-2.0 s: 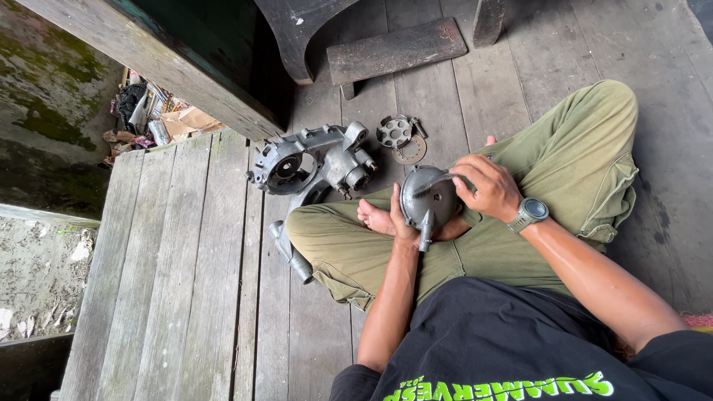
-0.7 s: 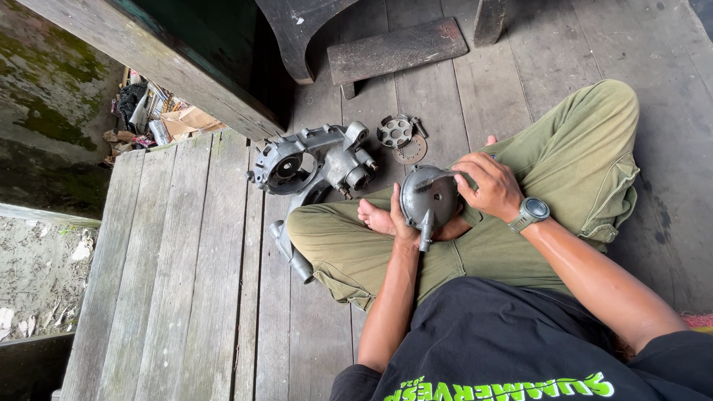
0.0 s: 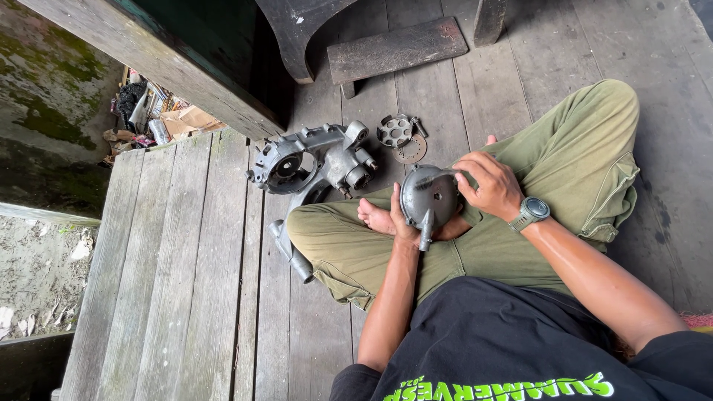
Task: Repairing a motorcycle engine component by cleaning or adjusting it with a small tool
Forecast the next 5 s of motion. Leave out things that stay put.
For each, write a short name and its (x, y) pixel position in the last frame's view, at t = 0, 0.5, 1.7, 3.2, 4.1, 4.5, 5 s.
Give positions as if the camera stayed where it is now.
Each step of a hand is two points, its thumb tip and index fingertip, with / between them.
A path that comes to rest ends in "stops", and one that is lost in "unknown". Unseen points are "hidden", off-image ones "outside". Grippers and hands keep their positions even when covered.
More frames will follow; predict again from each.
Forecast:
small wire brush: (446, 173) (448, 171) (448, 170) (443, 176) (438, 180) (448, 188) (452, 199)
left hand: (394, 179)/(432, 173) (394, 179)/(430, 172) (395, 180)/(432, 173) (394, 181)/(431, 173) (389, 183)/(430, 175) (401, 193)/(438, 188) (391, 198)/(428, 184)
right hand: (455, 175)/(452, 167) (456, 173)/(452, 166) (457, 172)/(454, 165) (452, 177)/(448, 173) (452, 184)/(448, 177) (457, 195)/(450, 187) (454, 205)/(449, 194)

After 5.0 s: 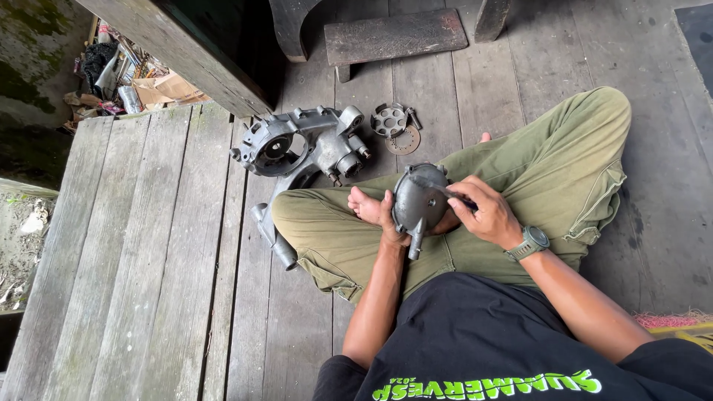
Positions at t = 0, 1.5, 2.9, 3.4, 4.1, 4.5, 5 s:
round gray metal engine cover: (421, 199) (410, 200) (418, 208) (410, 195) (447, 193) (433, 196) (418, 191)
small wire brush: (449, 193) (447, 191) (461, 178) (447, 192) (479, 165) (463, 156) (454, 168)
left hand: (386, 188)/(423, 176) (361, 195)/(339, 196) (357, 194)/(341, 203) (369, 193)/(391, 180) (394, 182)/(441, 180) (384, 179)/(440, 176) (377, 189)/(406, 176)
right hand: (451, 199)/(446, 187) (454, 195)/(452, 191) (466, 182)/(464, 183) (443, 215)/(438, 184) (463, 171)/(473, 170) (457, 165)/(454, 159) (469, 177)/(462, 168)

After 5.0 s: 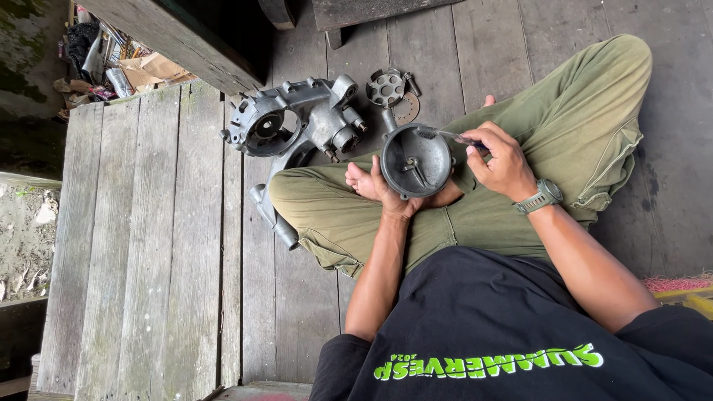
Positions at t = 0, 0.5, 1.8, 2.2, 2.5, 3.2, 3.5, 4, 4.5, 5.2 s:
round gray metal engine cover: (417, 162) (412, 161) (431, 170) (430, 170) (432, 171) stops
small wire brush: (452, 136) (436, 152) (444, 139) (442, 135) (441, 143) (443, 143) (451, 137) (451, 140) (455, 134) (447, 144)
left hand: (373, 162)/(404, 146) (376, 154)/(339, 160) (402, 150)/(444, 150) (401, 149)/(444, 153) (401, 149)/(445, 155) (402, 150)/(445, 158) (404, 154)/(448, 151) stops
right hand: (468, 145)/(462, 136) (446, 158)/(438, 147) (457, 142)/(446, 132) (460, 142)/(447, 130) (454, 145)/(444, 135) (459, 143)/(449, 135) (465, 136)/(455, 127) (464, 138)/(456, 130) (469, 133)/(460, 125) (460, 142)/(451, 135)

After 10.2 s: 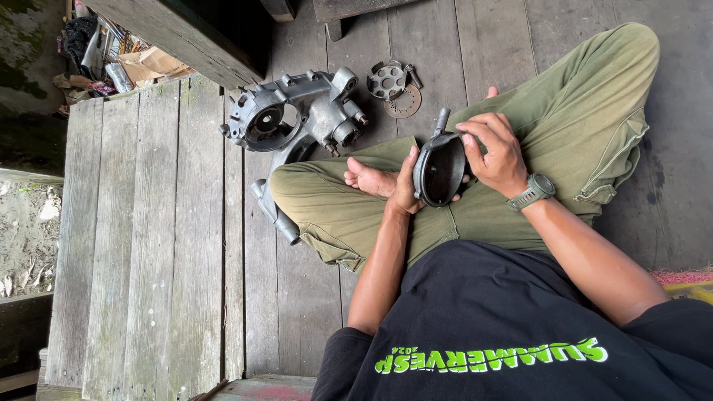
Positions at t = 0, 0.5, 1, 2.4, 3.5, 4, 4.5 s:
small wire brush: (453, 135) (455, 134) (451, 139) (446, 148) (451, 142) (449, 147) (447, 152)
right hand: (468, 134)/(457, 127) (469, 133)/(459, 126) (465, 136)/(455, 129) (459, 145)/(450, 138) (466, 139)/(455, 132) (462, 142)/(451, 136) (457, 148)/(448, 141)

